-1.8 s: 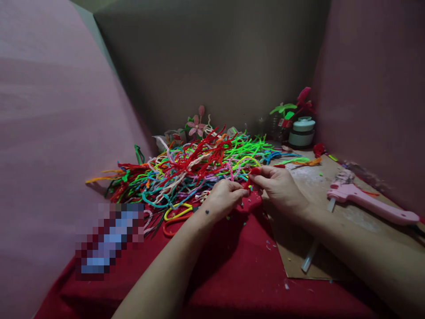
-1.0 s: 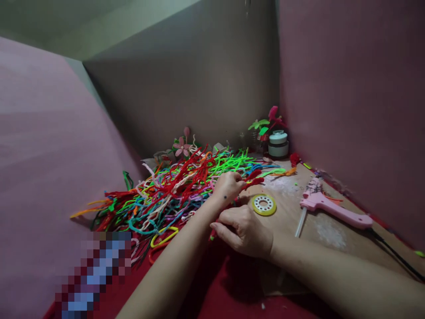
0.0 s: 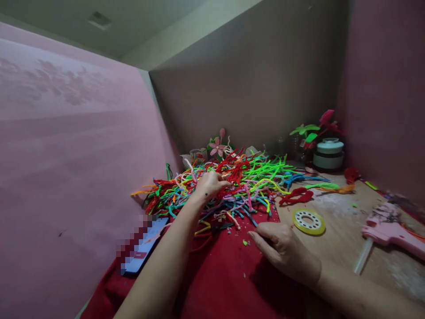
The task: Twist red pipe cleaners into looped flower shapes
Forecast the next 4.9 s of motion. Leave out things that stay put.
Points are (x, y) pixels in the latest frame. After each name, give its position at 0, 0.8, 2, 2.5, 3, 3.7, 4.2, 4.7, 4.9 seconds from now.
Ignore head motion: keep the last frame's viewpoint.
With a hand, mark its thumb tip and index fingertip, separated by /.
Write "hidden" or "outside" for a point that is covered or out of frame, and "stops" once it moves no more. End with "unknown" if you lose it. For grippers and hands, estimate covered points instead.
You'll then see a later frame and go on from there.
tangled bunch of red pipe cleaners: (230, 171) (228, 170) (230, 177) (228, 181) (229, 182) (229, 181) (231, 181) (229, 177) (227, 177)
left hand: (226, 183)/(223, 185) (220, 184)/(218, 187) (224, 192)/(227, 192) (233, 192)/(231, 194) (231, 192)/(231, 193) unknown
right hand: (253, 235)/(267, 250) (255, 230)/(271, 246) (254, 228)/(268, 244) (234, 203)/(233, 202) (237, 201)/(233, 198) (239, 202)/(235, 196) (238, 201)/(236, 196) (243, 185)/(239, 187) (239, 192)/(237, 193)

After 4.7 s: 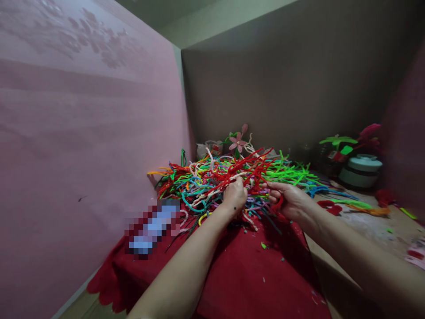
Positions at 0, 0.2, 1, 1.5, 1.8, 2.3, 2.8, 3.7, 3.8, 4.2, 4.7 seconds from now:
long red pipe cleaner: hidden hidden (225, 177) (231, 176) (204, 137) (252, 160) (294, 193) (318, 200) (313, 203) (307, 206) (308, 205)
scissors with yellow and orange handles: (205, 219) (205, 219) (205, 219) (205, 219) (205, 219) (205, 219) (205, 219) (205, 219) (205, 219) (228, 237) (241, 258)
tangled bunch of red pipe cleaners: (252, 174) (250, 174) (251, 180) (251, 171) (242, 176) (257, 179) stops
left hand: (246, 188)/(246, 185) (253, 185)/(251, 185) (223, 183)/(219, 183) (228, 175)/(227, 179) (199, 157)/(203, 160) (242, 173)/(245, 179) (274, 204)/(269, 214) (229, 213)/(229, 218) (217, 225)/(219, 227) (223, 235)/(220, 235) (230, 263)/(228, 252)
right hand: (268, 185)/(265, 186) (262, 191)/(259, 192) (256, 186)/(257, 188) (231, 180)/(225, 174) (237, 176)/(232, 176) (258, 159)/(249, 160) (321, 176)/(323, 176) (317, 197)/(314, 196) (315, 200)/(310, 198) (307, 208)/(305, 206) (310, 206)/(310, 203)

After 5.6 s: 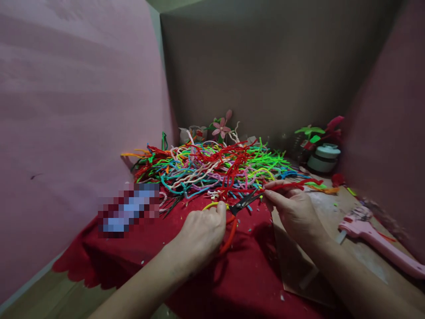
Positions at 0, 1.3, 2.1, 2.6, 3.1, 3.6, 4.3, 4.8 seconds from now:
long red pipe cleaner: (271, 187) (272, 190) (268, 192) (290, 182) (292, 180) (284, 183) (277, 183) (278, 183)
scissors with yellow and orange handles: (230, 215) (240, 218) (238, 214) (230, 208) (232, 211) stops
left hand: (213, 223)/(219, 218) (232, 225)/(229, 223) (225, 224)/(229, 215) (222, 215)/(222, 208) (260, 194)/(260, 183) (266, 189)/(269, 190) (263, 190)/(265, 194) (260, 193)/(261, 201)
right hand: (265, 191)/(269, 188) (268, 197)/(274, 185) (267, 199)/(272, 186) (278, 188)/(285, 178) (283, 184)/(288, 182) (275, 186)/(277, 184) (267, 189)/(266, 186) (264, 190)/(262, 194)

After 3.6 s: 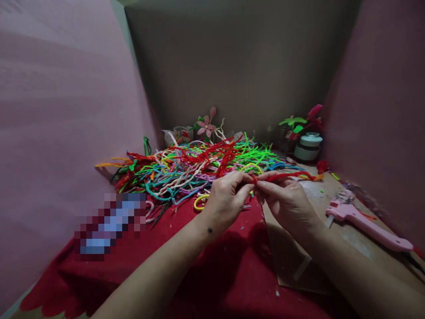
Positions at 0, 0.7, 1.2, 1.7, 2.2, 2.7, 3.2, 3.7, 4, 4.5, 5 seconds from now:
long red pipe cleaner: (269, 178) (262, 179) (264, 178) (259, 180) (247, 200) (240, 214) (238, 212) (253, 187) (250, 186) stops
left hand: (253, 186)/(256, 186) (249, 187)/(252, 192) (247, 191)/(249, 199) (243, 197)/(246, 201) (231, 174)/(231, 175) (240, 176)/(239, 177) (222, 161)/(218, 166) (247, 194)/(248, 182) (246, 181)/(245, 187) (246, 184)/(244, 187) (248, 185)/(243, 189)
right hand: (260, 183)/(262, 179) (253, 186)/(252, 183) (251, 187)/(250, 191) (251, 186)/(250, 187) (241, 201)/(253, 215) (241, 210)/(248, 220) (242, 205)/(249, 214) (255, 182)/(255, 190) (257, 184)/(252, 193) (249, 187)/(247, 195) (251, 187)/(253, 190)

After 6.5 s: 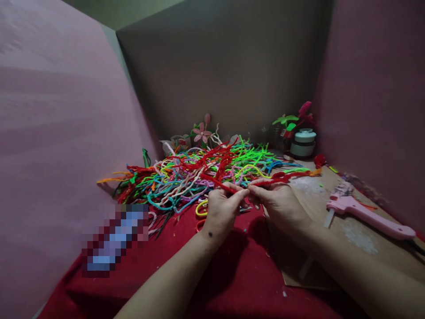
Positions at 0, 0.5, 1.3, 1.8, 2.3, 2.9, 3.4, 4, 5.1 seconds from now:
long red pipe cleaner: (248, 188) (246, 189) (242, 186) (238, 186) (235, 185) (237, 184) (237, 183) (234, 186) (235, 186)
left hand: (251, 190)/(248, 197) (247, 186)/(242, 191) (243, 185)/(245, 184) (252, 198)/(245, 198) (244, 188)/(241, 187) (242, 186)/(241, 181) (244, 189)/(243, 187) (238, 182)/(229, 189) (243, 184)/(233, 193)
right hand: (249, 185)/(249, 190) (252, 184)/(252, 188) (243, 201)/(240, 201) (240, 212)/(238, 212) (243, 200)/(243, 205) (244, 195)/(243, 201) (243, 200)/(246, 203) (240, 202)/(240, 207) (240, 199)/(237, 206)

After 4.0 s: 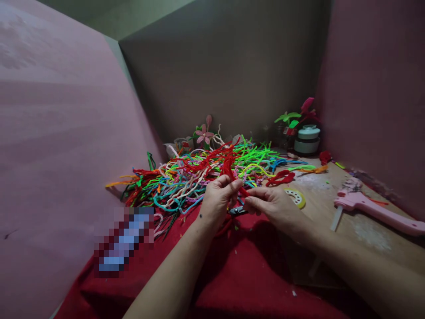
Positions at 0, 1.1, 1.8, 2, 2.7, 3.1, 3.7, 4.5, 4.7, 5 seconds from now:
long red pipe cleaner: (238, 185) (239, 186) (244, 188) (248, 188) (257, 196) (240, 205) (249, 193) (245, 188) (247, 198) (247, 196)
left hand: (242, 181)/(233, 189) (248, 183)/(237, 192) (251, 191)/(241, 193) (251, 193)/(244, 188) (249, 199)/(248, 200) (247, 200)/(240, 207) (250, 195)/(249, 197) (240, 189)/(239, 196) (244, 194)/(239, 200) (243, 193)/(241, 198)
right hand: (245, 201)/(245, 206) (245, 198)/(242, 205) (249, 197)/(252, 202) (250, 196)/(253, 200) (249, 202)/(257, 208) (254, 203)/(254, 209) (253, 197)/(255, 206) (248, 196)/(247, 199) (254, 192)/(245, 184) (248, 197)/(246, 205)

